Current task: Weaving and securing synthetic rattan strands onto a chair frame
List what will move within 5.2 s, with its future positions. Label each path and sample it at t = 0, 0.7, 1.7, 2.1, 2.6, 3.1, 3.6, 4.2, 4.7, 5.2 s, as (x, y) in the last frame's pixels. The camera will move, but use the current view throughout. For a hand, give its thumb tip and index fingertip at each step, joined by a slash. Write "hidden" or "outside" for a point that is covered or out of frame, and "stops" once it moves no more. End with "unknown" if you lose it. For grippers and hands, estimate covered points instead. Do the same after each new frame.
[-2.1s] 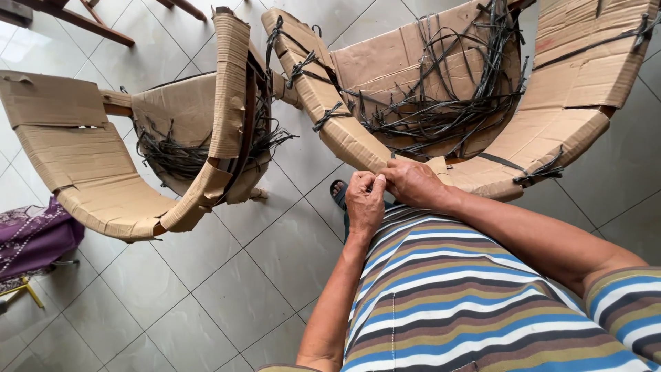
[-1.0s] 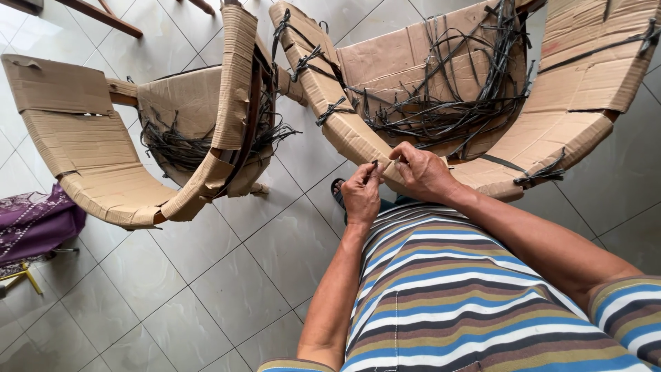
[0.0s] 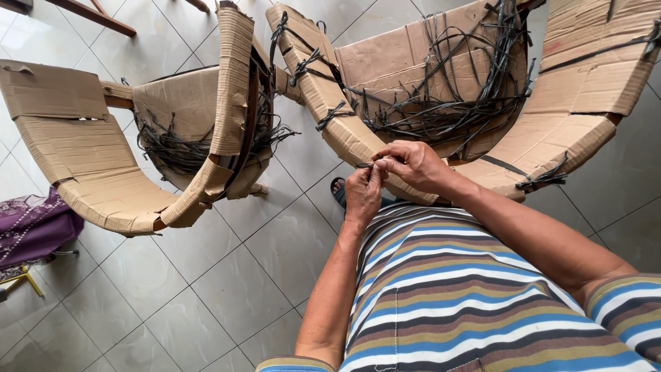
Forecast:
black plastic tie strand: (371, 165) (368, 175) (393, 162) (375, 165) (375, 170) (377, 177) (375, 183) (380, 179) stops
left hand: (380, 160)/(388, 178) (382, 168)/(386, 165) (381, 166)/(388, 168) (377, 162)/(383, 171) (366, 159)/(376, 176) (376, 156)/(373, 159) (385, 185)/(378, 180) (379, 184)/(375, 189) (370, 185)/(375, 194) (364, 178)/(368, 189)
right hand: (378, 160)/(375, 156) (379, 154)/(383, 157) (424, 135)/(417, 124) (384, 167)/(381, 160) (380, 173)/(375, 168) (386, 176)/(389, 177) (384, 175)/(386, 184) (379, 172)/(385, 176) (380, 170)/(383, 175) (381, 166)/(385, 167)

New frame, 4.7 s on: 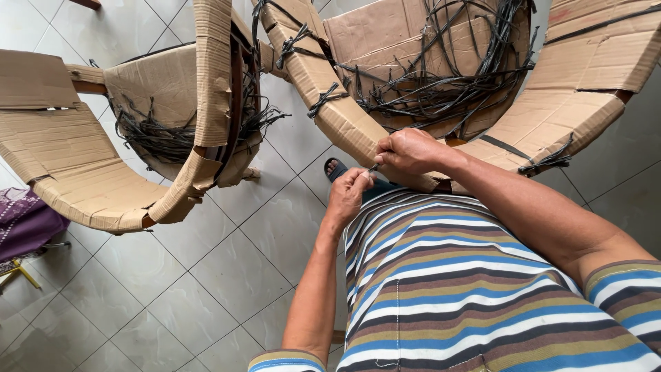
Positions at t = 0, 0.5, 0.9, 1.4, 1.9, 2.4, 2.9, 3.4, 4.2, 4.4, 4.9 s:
black plastic tie strand: (374, 167) (374, 166) (387, 154) (392, 152) (391, 152) (390, 151) (392, 152) (395, 147) (391, 141) (381, 141) (379, 138)
left hand: (368, 175)/(374, 184) (361, 167)/(365, 179) (368, 161)/(372, 175) (370, 163)/(370, 177) (382, 170)/(373, 167) (380, 168)/(377, 179) (385, 169)/(382, 177) (390, 153)/(389, 148) (393, 156)/(393, 153) (386, 150)/(388, 152) (373, 149)/(373, 142)
right hand: (378, 159)/(381, 164) (379, 155)/(383, 155) (401, 139)/(406, 139) (407, 136)/(414, 135) (405, 133)/(413, 133) (405, 133)/(411, 132) (403, 138)/(409, 140) (416, 133)/(421, 137) (389, 147)/(385, 148) (391, 149)/(389, 151) (384, 153)/(388, 152)

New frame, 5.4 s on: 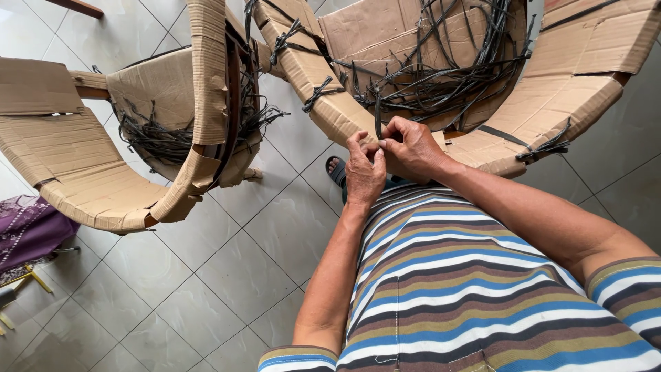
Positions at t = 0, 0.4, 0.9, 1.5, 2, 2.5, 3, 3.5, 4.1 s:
black plastic tie strand: (378, 129) (365, 135) (363, 136) (361, 132) (363, 132) (380, 150) stops
left hand: (380, 153)/(366, 132) (379, 153)/(366, 133) (378, 157)/(365, 132) (376, 157)/(364, 133) (374, 156)/(364, 136) (376, 147)/(376, 146) (378, 151)/(374, 154) (373, 162)/(371, 165) (377, 169)/(374, 171)
right hand: (381, 143)/(383, 137) (381, 141)/(378, 141) (379, 147)/(377, 147) (379, 145)/(375, 145) (380, 153)/(381, 152) (384, 147)/(382, 151) (382, 147)/(382, 150) (384, 139)/(389, 139) (386, 136)/(395, 138)

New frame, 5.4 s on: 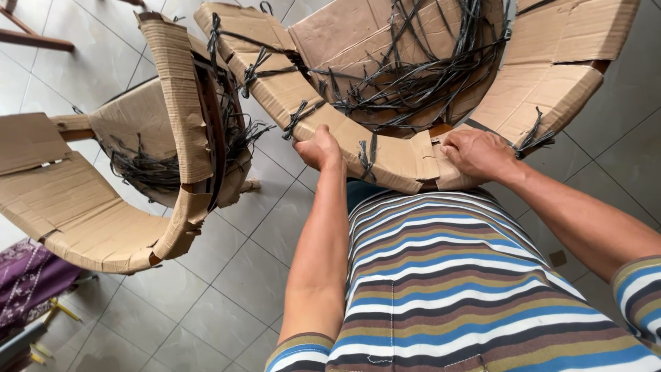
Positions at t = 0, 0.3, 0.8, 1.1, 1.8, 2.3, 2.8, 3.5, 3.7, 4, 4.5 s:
black plastic tie strand: hidden hidden hidden (404, 96) (415, 88) (407, 118) (398, 131) (392, 141) (386, 149) (392, 145) (365, 163)
left hand: (325, 127)/(307, 136) (323, 123)/(307, 137) (318, 122)/(306, 141) (317, 123)/(306, 141) (317, 123)/(303, 134) (349, 131)/(337, 130) (377, 122)/(393, 122) (365, 155)/(360, 116) (368, 125)/(353, 106) (375, 130)/(384, 125) (338, 146)/(344, 145)
right hand: (444, 150)/(448, 149) (431, 135)/(433, 134) (409, 94)/(407, 90) (411, 98)/(415, 100) (439, 93)/(432, 95) (434, 125)/(424, 130) (424, 134)/(409, 136) (403, 145)/(390, 149) (396, 157)/(385, 162) (396, 154)/(403, 136) (385, 164)/(375, 173)

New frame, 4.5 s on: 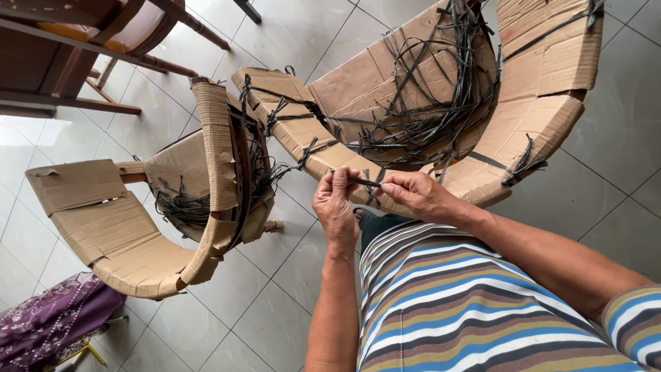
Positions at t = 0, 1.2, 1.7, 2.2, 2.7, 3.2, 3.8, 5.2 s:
black plastic tie strand: (365, 183) (368, 192) (384, 198) (417, 215) (400, 229) (431, 187) (458, 174) (425, 170)
left hand: (340, 168)/(346, 168) (299, 206)/(304, 214) (311, 221)/(324, 248) (344, 240)/(350, 244) (332, 265)/(346, 281) (415, 185)/(426, 197) (436, 201)/(447, 208) (420, 224)/(424, 224)
right hand: (382, 182)/(374, 192) (424, 169)/(427, 172) (445, 164)/(449, 167) (487, 187)/(490, 195) (462, 182)/(467, 188) (444, 185)/(428, 191) (476, 147)/(476, 155) (425, 169)/(424, 173)

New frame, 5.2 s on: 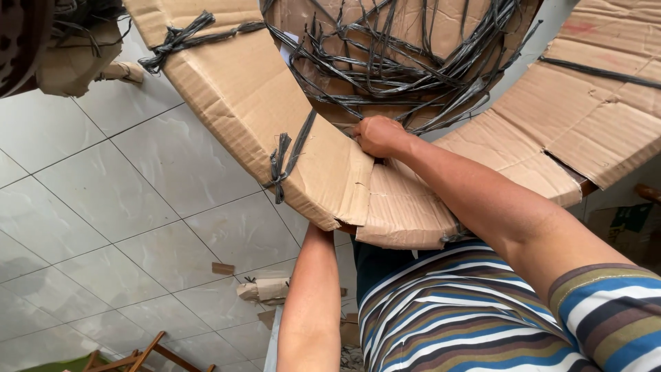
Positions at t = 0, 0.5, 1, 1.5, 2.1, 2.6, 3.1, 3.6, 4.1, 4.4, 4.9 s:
black plastic tie strand: (354, 134) (372, 131) (387, 158) (384, 214) (352, 259) (352, 264) (358, 271) (357, 247) (351, 259) (360, 254) (340, 279)
left hand: (316, 192)/(320, 191) (298, 196)/(305, 197) (299, 250)/(305, 255) (316, 265)/(321, 272) (325, 295)/(328, 298) (345, 309)/(346, 314) (339, 301)/(352, 289) (350, 260)/(354, 249) (340, 268)/(343, 266) (349, 265)/(357, 257) (346, 264)/(358, 260)
right hand: (356, 139)/(352, 140) (385, 122)/(389, 130) (437, 151)/(435, 165) (410, 253)/(409, 256) (347, 302)/(345, 292) (344, 280)/(356, 273) (357, 287)/(361, 280) (352, 283)/(365, 280) (361, 285)/(367, 278) (354, 285)/(365, 280) (348, 304)/(362, 283)

